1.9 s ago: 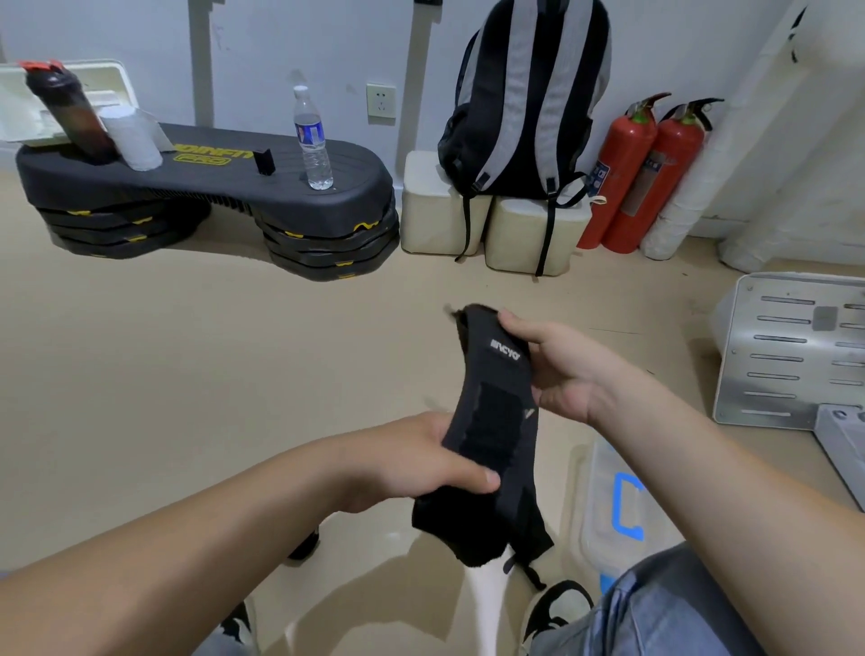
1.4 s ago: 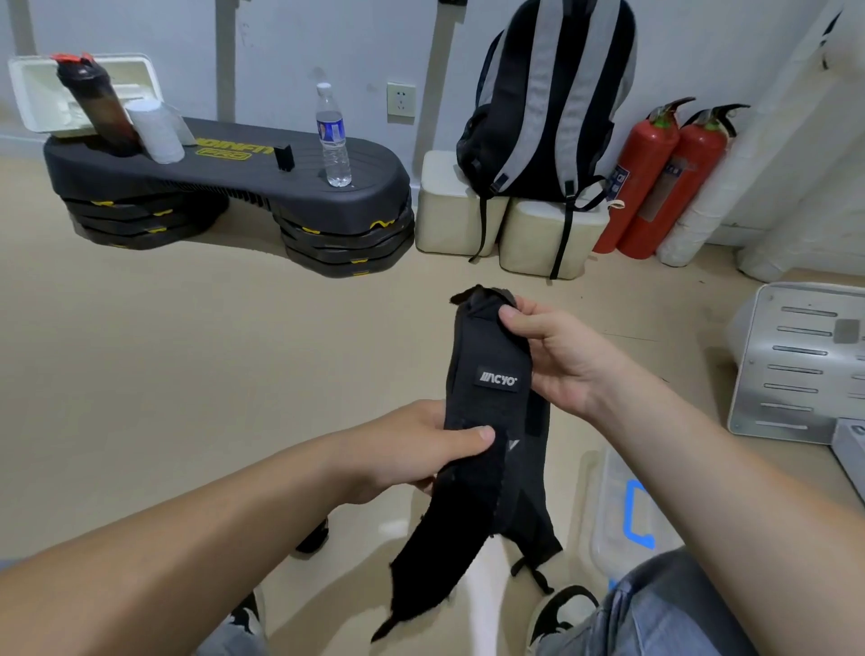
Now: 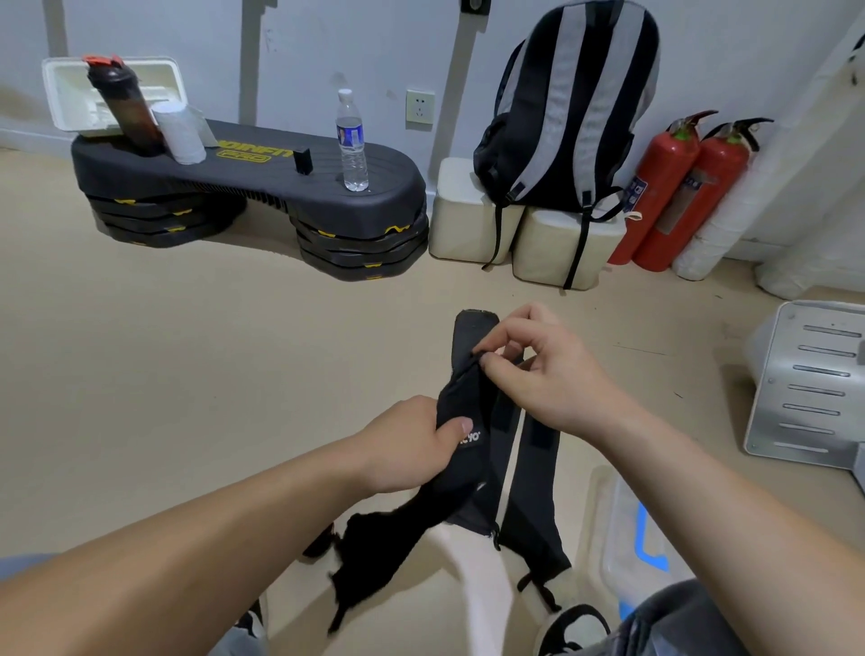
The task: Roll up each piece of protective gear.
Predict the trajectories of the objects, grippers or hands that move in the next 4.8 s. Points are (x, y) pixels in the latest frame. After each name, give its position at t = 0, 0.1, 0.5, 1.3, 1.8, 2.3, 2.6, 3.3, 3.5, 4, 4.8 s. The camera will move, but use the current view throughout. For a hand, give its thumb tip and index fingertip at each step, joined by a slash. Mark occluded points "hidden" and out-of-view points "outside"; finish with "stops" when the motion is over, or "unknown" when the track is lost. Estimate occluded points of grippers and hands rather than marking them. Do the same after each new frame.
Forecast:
black wrist wrap with white logo: (443, 480) (435, 479) (469, 455) (488, 487) (491, 473) (489, 445) (460, 386) (467, 414) (418, 366) (473, 369) (466, 376)
left hand: (464, 417)/(439, 445) (459, 413)/(440, 444) (465, 419)/(450, 448) (485, 464)/(480, 477) (487, 470)/(516, 417) (488, 394)/(495, 344) (424, 306)/(420, 287) (437, 341)/(455, 330) (393, 313)/(394, 307) (455, 358)/(473, 374) (448, 336)/(446, 387)
right hand: (484, 359)/(478, 362) (489, 357)/(483, 359) (480, 344)/(474, 373) (493, 360)/(492, 339) (498, 363)/(496, 335) (500, 326)/(455, 377) (454, 392)/(445, 397) (449, 321)/(426, 364) (432, 371)/(434, 381) (486, 311)/(468, 328) (475, 327)/(456, 336)

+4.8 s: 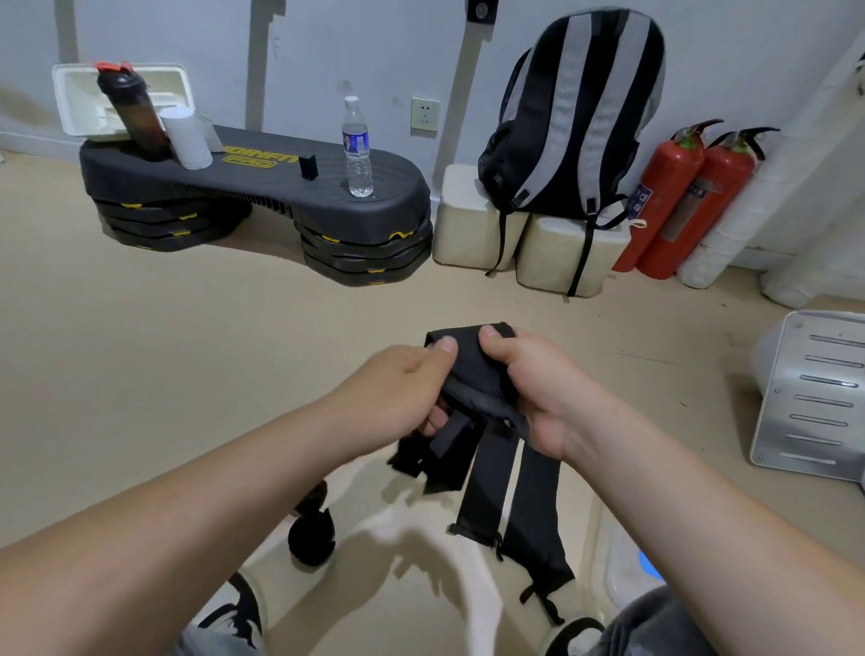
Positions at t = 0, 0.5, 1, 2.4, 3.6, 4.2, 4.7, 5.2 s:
black wrist wrap with white logo: (470, 385) (463, 375) (430, 449) (457, 412) (449, 412) (449, 434) (446, 419) (464, 458)
left hand: (453, 345)/(451, 397) (450, 351)/(473, 358) (441, 340)/(461, 346) (444, 332)/(454, 344) (451, 339)/(480, 323) (443, 335)/(474, 333) (453, 349)/(469, 362) (478, 363)/(502, 353)
right hand: (480, 336)/(461, 345) (506, 318)/(464, 369) (459, 333)/(452, 363) (459, 330)/(446, 326) (463, 347)/(459, 330) (470, 350)/(471, 358) (464, 363)/(465, 357) (492, 354)/(472, 380)

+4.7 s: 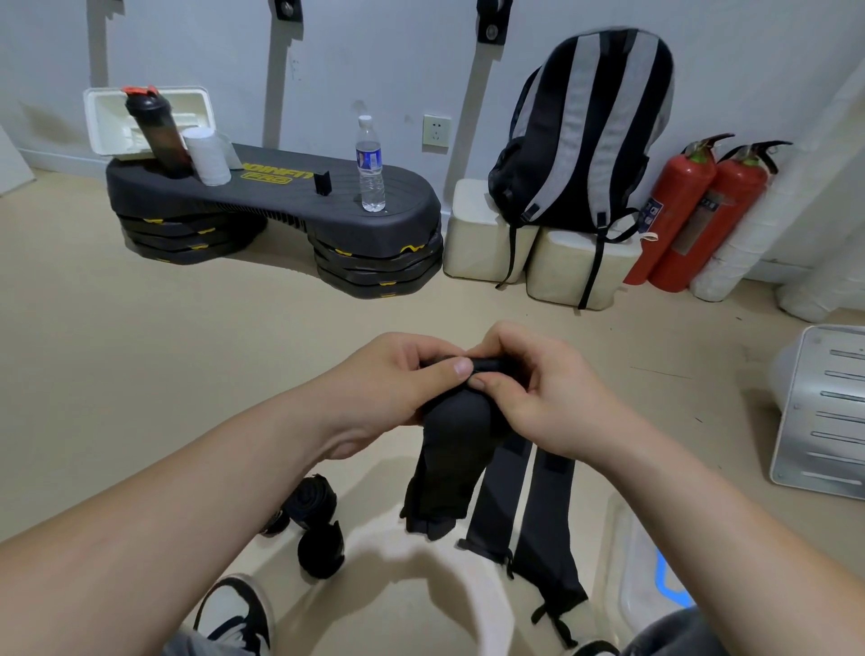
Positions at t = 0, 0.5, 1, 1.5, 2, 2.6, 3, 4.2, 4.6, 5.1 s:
black wrist wrap with white logo: (457, 433) (475, 472) (514, 448) (506, 479) (511, 443) (500, 449) (505, 432) (494, 443) (484, 451) (505, 452)
left hand: (464, 363)/(480, 375) (488, 377)/(513, 368) (517, 364)/(532, 384) (514, 365)/(523, 366) (502, 365)/(533, 387) (509, 365)/(511, 356) (495, 339)/(519, 367) (505, 348)/(507, 367) (502, 362)/(498, 342) (482, 334)/(491, 361)
right hand: (475, 377)/(476, 371) (503, 368)/(483, 394) (521, 384)/(535, 392) (520, 372)/(507, 403) (512, 398)/(516, 381) (527, 358)/(523, 368) (513, 355)/(511, 344) (499, 390)/(508, 354) (513, 330)/(465, 357) (496, 351)/(474, 368)

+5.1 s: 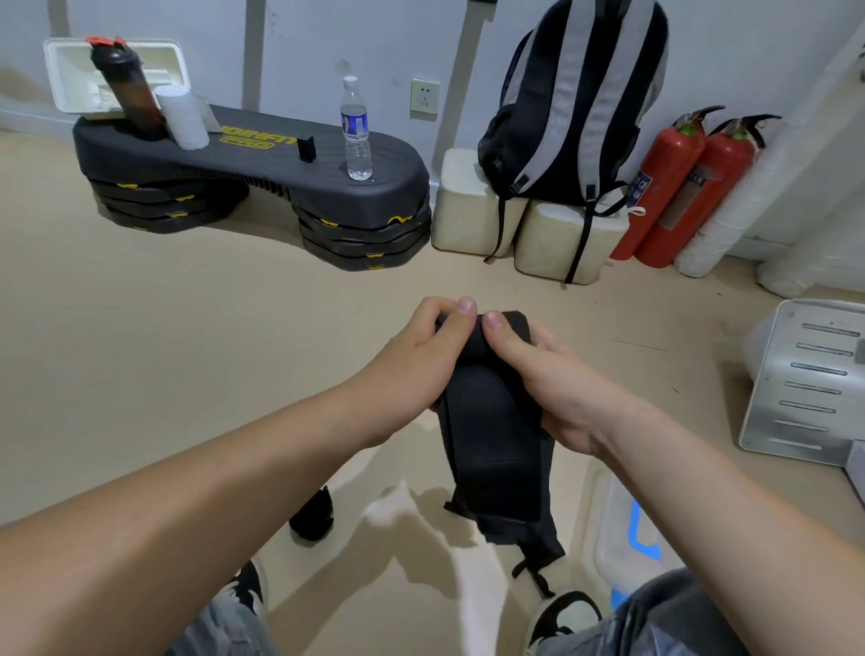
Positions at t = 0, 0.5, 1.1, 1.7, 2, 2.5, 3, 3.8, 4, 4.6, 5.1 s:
black wrist wrap with white logo: (489, 413) (478, 382) (481, 403) (481, 391) (480, 394) (492, 368) (488, 349) (492, 340) (466, 358) (480, 348) (419, 376)
left hand: (468, 297)/(477, 326) (482, 318)/(476, 309) (488, 329)/(483, 317) (485, 323)/(474, 312) (490, 365)/(488, 311) (480, 317)/(489, 317) (491, 365)/(501, 363) (473, 333)/(492, 343) (476, 325)/(491, 345) (487, 385)/(483, 312) (439, 424)/(424, 363)
right hand: (482, 314)/(460, 333) (501, 291)/(451, 320) (496, 295)/(449, 338) (488, 342)/(468, 305) (490, 306)/(453, 347) (494, 295)/(464, 321) (489, 327)/(494, 309) (500, 376)/(508, 311) (501, 389)/(482, 339) (489, 310)/(457, 345) (429, 404)/(423, 353)

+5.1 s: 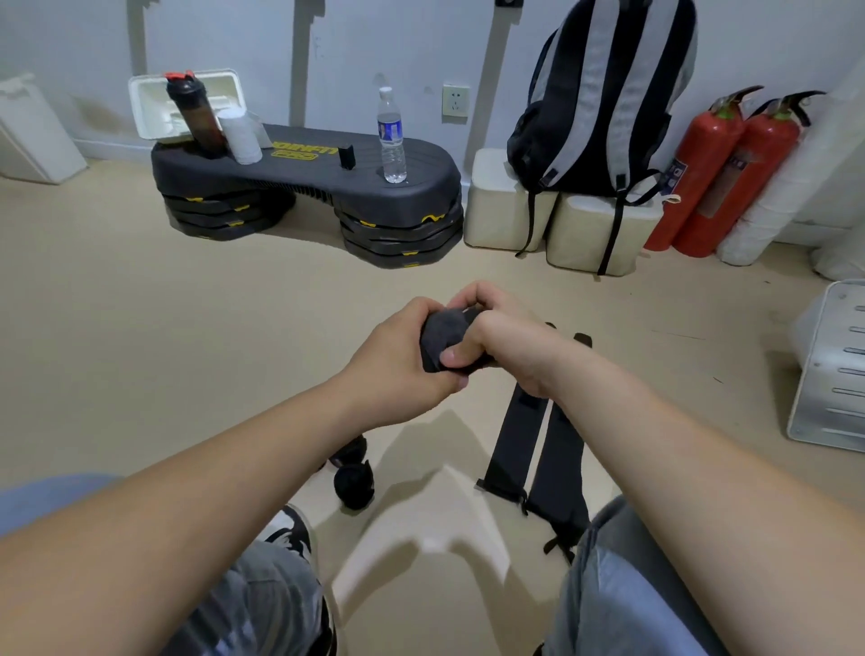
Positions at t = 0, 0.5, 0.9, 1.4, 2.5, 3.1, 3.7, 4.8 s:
black wrist wrap with white logo: (446, 338) (403, 397) (400, 435) hidden (389, 465) stops
black wrist wrap with yellow logo: (519, 433) (519, 433) (519, 433) (519, 433) (528, 366) (496, 327) (493, 450) (475, 357)
left hand: (463, 378)/(450, 326) (397, 421)/(389, 388) (395, 451)/(386, 431) (402, 462)/(399, 445) (511, 456)/(510, 460) (489, 360)/(506, 395) (494, 367)/(508, 329) (475, 329)/(484, 337)
right hand: (455, 362)/(450, 319) (421, 432)/(433, 403) (417, 447)/(426, 444) (469, 450)/(467, 455) (528, 465)/(522, 476) (515, 366)/(506, 393) (516, 313)/(503, 341) (522, 321)/(522, 335)

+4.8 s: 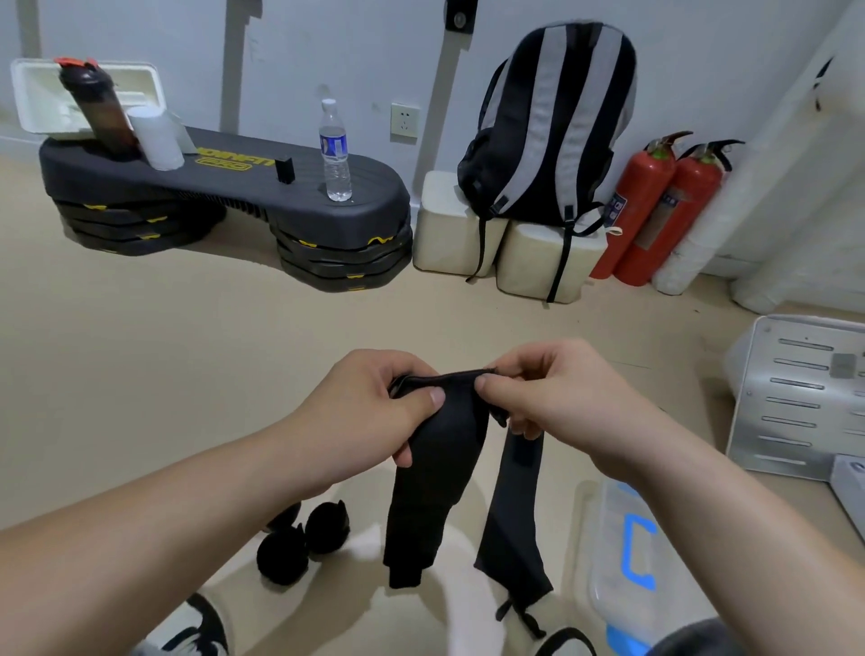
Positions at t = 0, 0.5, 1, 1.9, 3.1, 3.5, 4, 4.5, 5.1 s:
black wrist wrap with yellow logo: (435, 467) (424, 458) (445, 457) (459, 435) (437, 463) (436, 463) (440, 453) (433, 463) (433, 456)
left hand: (429, 391)/(441, 401) (419, 395)/(433, 403) (435, 388)/(450, 395) (437, 371)/(437, 368) (433, 372)/(420, 375) (453, 370)/(424, 361) (441, 370)/(469, 353) (427, 371)/(458, 346) (436, 372)/(453, 385)
right hand: (485, 382)/(486, 400) (484, 389)/(465, 388) (468, 383)/(469, 383) (470, 362)/(467, 375) (456, 383)/(443, 368) (462, 380)/(454, 378) (467, 374)/(455, 355) (473, 376)/(446, 353) (464, 383)/(437, 359)

